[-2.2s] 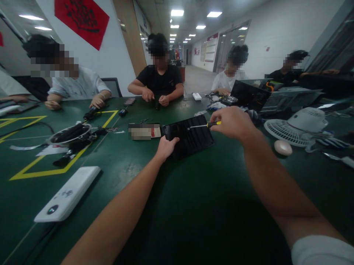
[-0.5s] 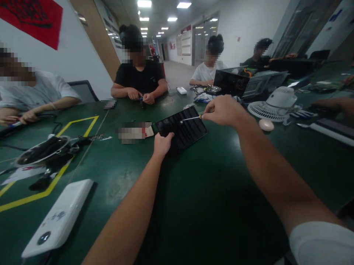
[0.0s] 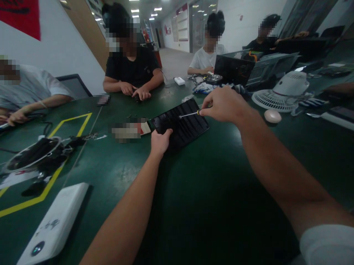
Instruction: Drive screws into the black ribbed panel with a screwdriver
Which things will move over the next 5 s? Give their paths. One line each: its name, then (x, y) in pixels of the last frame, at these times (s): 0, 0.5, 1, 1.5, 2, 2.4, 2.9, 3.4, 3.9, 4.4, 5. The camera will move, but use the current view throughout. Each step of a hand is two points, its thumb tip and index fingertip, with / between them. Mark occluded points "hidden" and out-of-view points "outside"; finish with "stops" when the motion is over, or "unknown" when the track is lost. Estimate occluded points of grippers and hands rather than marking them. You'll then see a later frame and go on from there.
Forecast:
yellow and black screwdriver: (199, 113) (197, 109) (196, 110) (205, 101) (197, 105) (196, 107) (197, 107) (197, 106) (197, 107) (196, 110) (200, 105)
right hand: (200, 111)/(201, 111) (200, 109)/(201, 108) (204, 113)/(200, 108) (210, 101)/(209, 100) (208, 105)/(200, 104) (205, 106)/(198, 106) (206, 106)/(198, 105) (206, 106)/(197, 105) (206, 106)/(197, 106) (200, 108)/(196, 108) (205, 108)/(202, 104)

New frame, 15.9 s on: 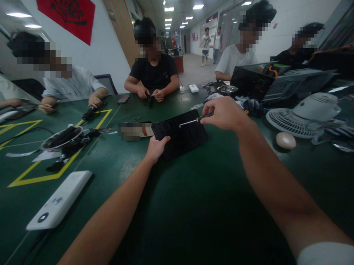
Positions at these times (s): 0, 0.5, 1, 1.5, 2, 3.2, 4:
right hand: (202, 121)/(203, 117) (203, 120)/(201, 116) (202, 118)/(204, 116) (200, 121)/(203, 122) (200, 122)/(204, 123) (202, 125)/(202, 124) (201, 126)/(200, 125)

